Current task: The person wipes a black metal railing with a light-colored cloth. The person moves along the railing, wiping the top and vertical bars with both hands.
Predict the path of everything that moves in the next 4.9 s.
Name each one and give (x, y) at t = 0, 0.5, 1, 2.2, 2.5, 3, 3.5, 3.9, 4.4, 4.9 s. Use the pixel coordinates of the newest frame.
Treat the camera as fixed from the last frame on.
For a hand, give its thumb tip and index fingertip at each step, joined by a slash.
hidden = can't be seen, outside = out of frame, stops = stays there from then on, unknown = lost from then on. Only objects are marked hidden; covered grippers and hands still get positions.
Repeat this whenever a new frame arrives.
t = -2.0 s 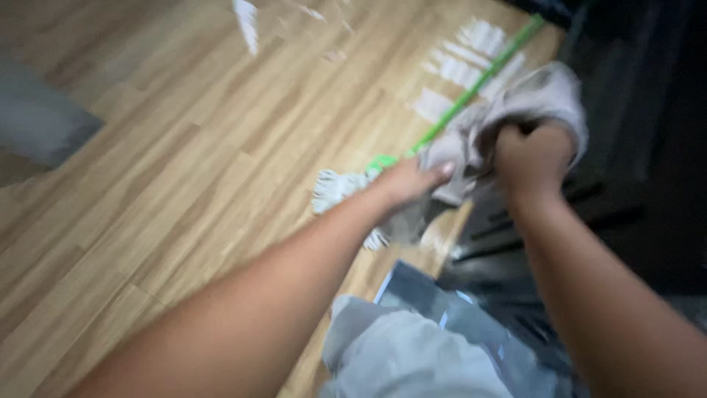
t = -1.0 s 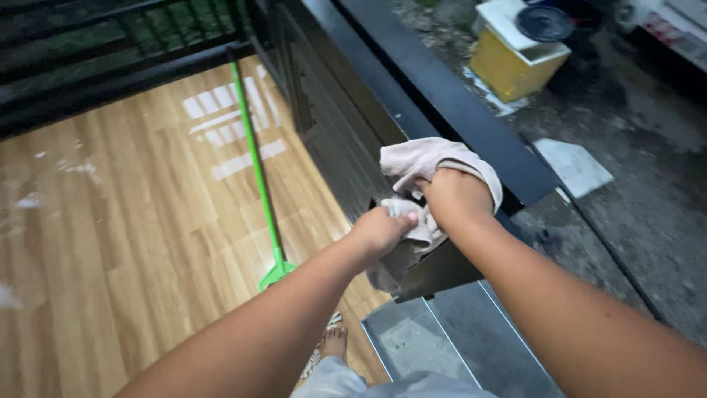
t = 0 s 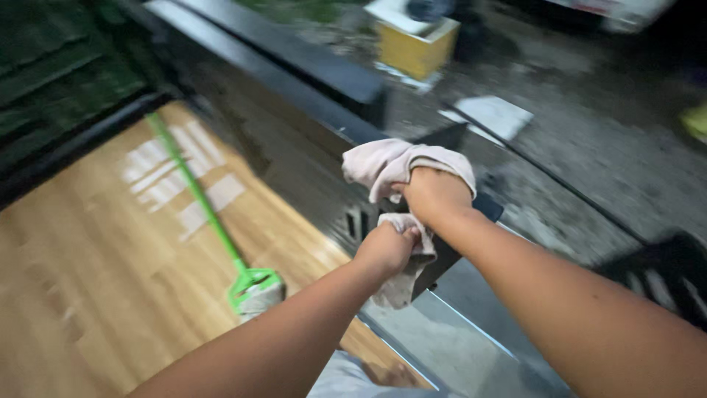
light pinkish cloth: (400, 193) (689, 384) (552, 292) (325, 168) (352, 153) (524, 217) outside outside outside outside
black metal gate: (315, 155) (428, 237) (540, 318) stops
left hand: (416, 230)/(406, 238) outside (510, 273)/(497, 276) (304, 170)/(311, 180) (327, 158)/(319, 162) (565, 211)/(542, 197) outside outside outside outside
right hand: (394, 188)/(416, 175) (701, 389)/outside (541, 294)/(570, 281) (321, 133)/(324, 131) (368, 167)/(369, 162) (534, 255)/(537, 247) outside outside outside outside

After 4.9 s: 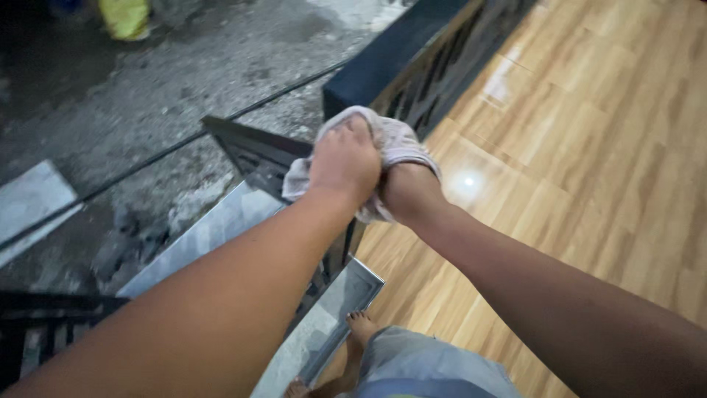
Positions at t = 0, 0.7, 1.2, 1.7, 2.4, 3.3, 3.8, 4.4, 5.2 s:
light pinkish cloth: (365, 155) (142, 356) outside outside outside outside outside outside hidden
left hand: (368, 135)/(359, 129) (145, 370)/(114, 371) outside outside outside outside outside outside unknown
right hand: (375, 171)/(363, 153) outside/(197, 378) outside outside outside outside outside outside unknown

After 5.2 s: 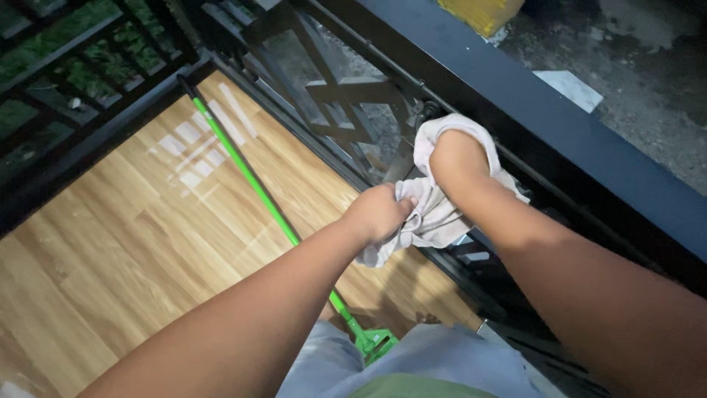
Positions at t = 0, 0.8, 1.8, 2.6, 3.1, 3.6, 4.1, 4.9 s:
light pinkish cloth: (436, 199) (476, 239) (414, 183) (262, 205) (243, 148) (277, 125) (263, 117) (306, 119)
left hand: (415, 202)/(394, 202) (457, 233)/(433, 225) (313, 155)/(316, 119) (139, 87)/(152, 74) (175, 137)/(216, 141) (162, 74)/(165, 56) outside (169, 24)/(140, 5)
right hand: (431, 158)/(430, 156) (513, 206)/(509, 199) (532, 189)/(527, 159) (342, 222)/(347, 211) (275, 99)/(234, 94) (388, 57)/(353, 68) (382, 42)/(339, 65) (458, 27)/(453, 25)

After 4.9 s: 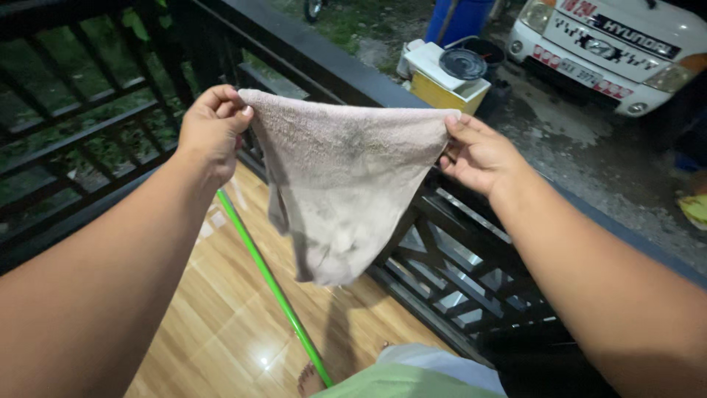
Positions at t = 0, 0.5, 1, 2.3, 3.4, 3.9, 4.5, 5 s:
light pinkish cloth: (342, 177) (375, 169) (406, 155) (505, 163) (561, 219) (444, 140) (310, 59) (301, 52)
left hand: (250, 109)/(235, 97) (271, 122)/(277, 118) (327, 99)/(323, 110) (460, 71)/(453, 84) (570, 240)/(562, 183) (428, 127)/(438, 103) (295, 47)/(304, 27) (299, 33)/(303, 22)
right hand: (452, 118)/(448, 117) (471, 124)/(468, 127) (508, 102)/(471, 105) (629, 117)/(609, 116) (548, 234)/(572, 183) (425, 142)/(447, 104) (295, 53)/(313, 28) (287, 59)/(304, 27)

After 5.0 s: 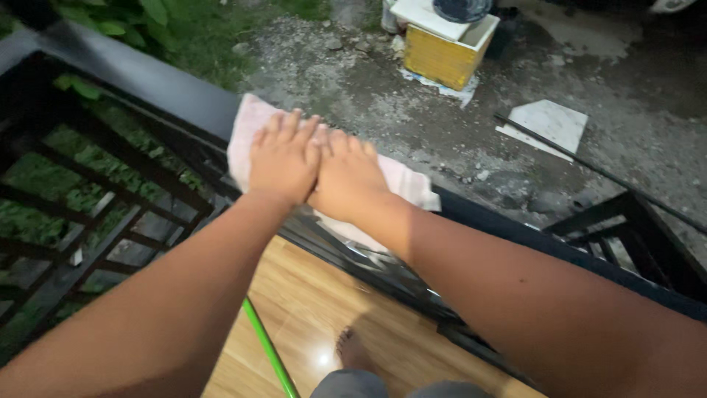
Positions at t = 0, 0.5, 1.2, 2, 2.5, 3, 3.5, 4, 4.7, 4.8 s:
light pinkish cloth: (326, 171) (470, 232) outside outside outside outside outside outside outside outside
left hand: (316, 144)/(314, 116) (471, 208)/(454, 174) outside outside outside outside outside outside outside outside
right hand: (311, 193)/(321, 134) (475, 262)/(488, 203) outside outside outside outside outside outside outside outside

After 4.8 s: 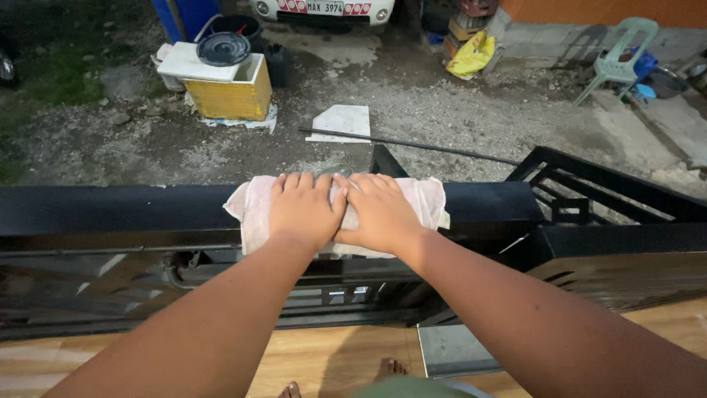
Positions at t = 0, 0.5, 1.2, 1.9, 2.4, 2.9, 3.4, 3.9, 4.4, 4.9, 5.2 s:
light pinkish cloth: (340, 213) (403, 211) (414, 213) (382, 276) (433, 274) (279, 280) (172, 285) (215, 286) (285, 282) (405, 276) (455, 278)
left hand: (342, 193)/(327, 177) (426, 197)/(401, 182) (416, 241)/(407, 189) (366, 289)/(373, 259) (424, 292)/(431, 264) (248, 307)/(259, 272) (136, 304)/(148, 275) (183, 303)/(187, 282) (271, 297)/(270, 282) (399, 295)/(399, 281) (448, 295)/(452, 273)
right hand: (337, 239)/(336, 176) (414, 237)/(420, 178) (416, 239)/(420, 188) (413, 301)/(389, 259) (462, 301)/(449, 263) (289, 297)/(275, 265) (184, 296)/(170, 272) (231, 302)/(212, 280) (315, 301)/(292, 278) (444, 306)/(424, 273) (494, 307)/(487, 273)

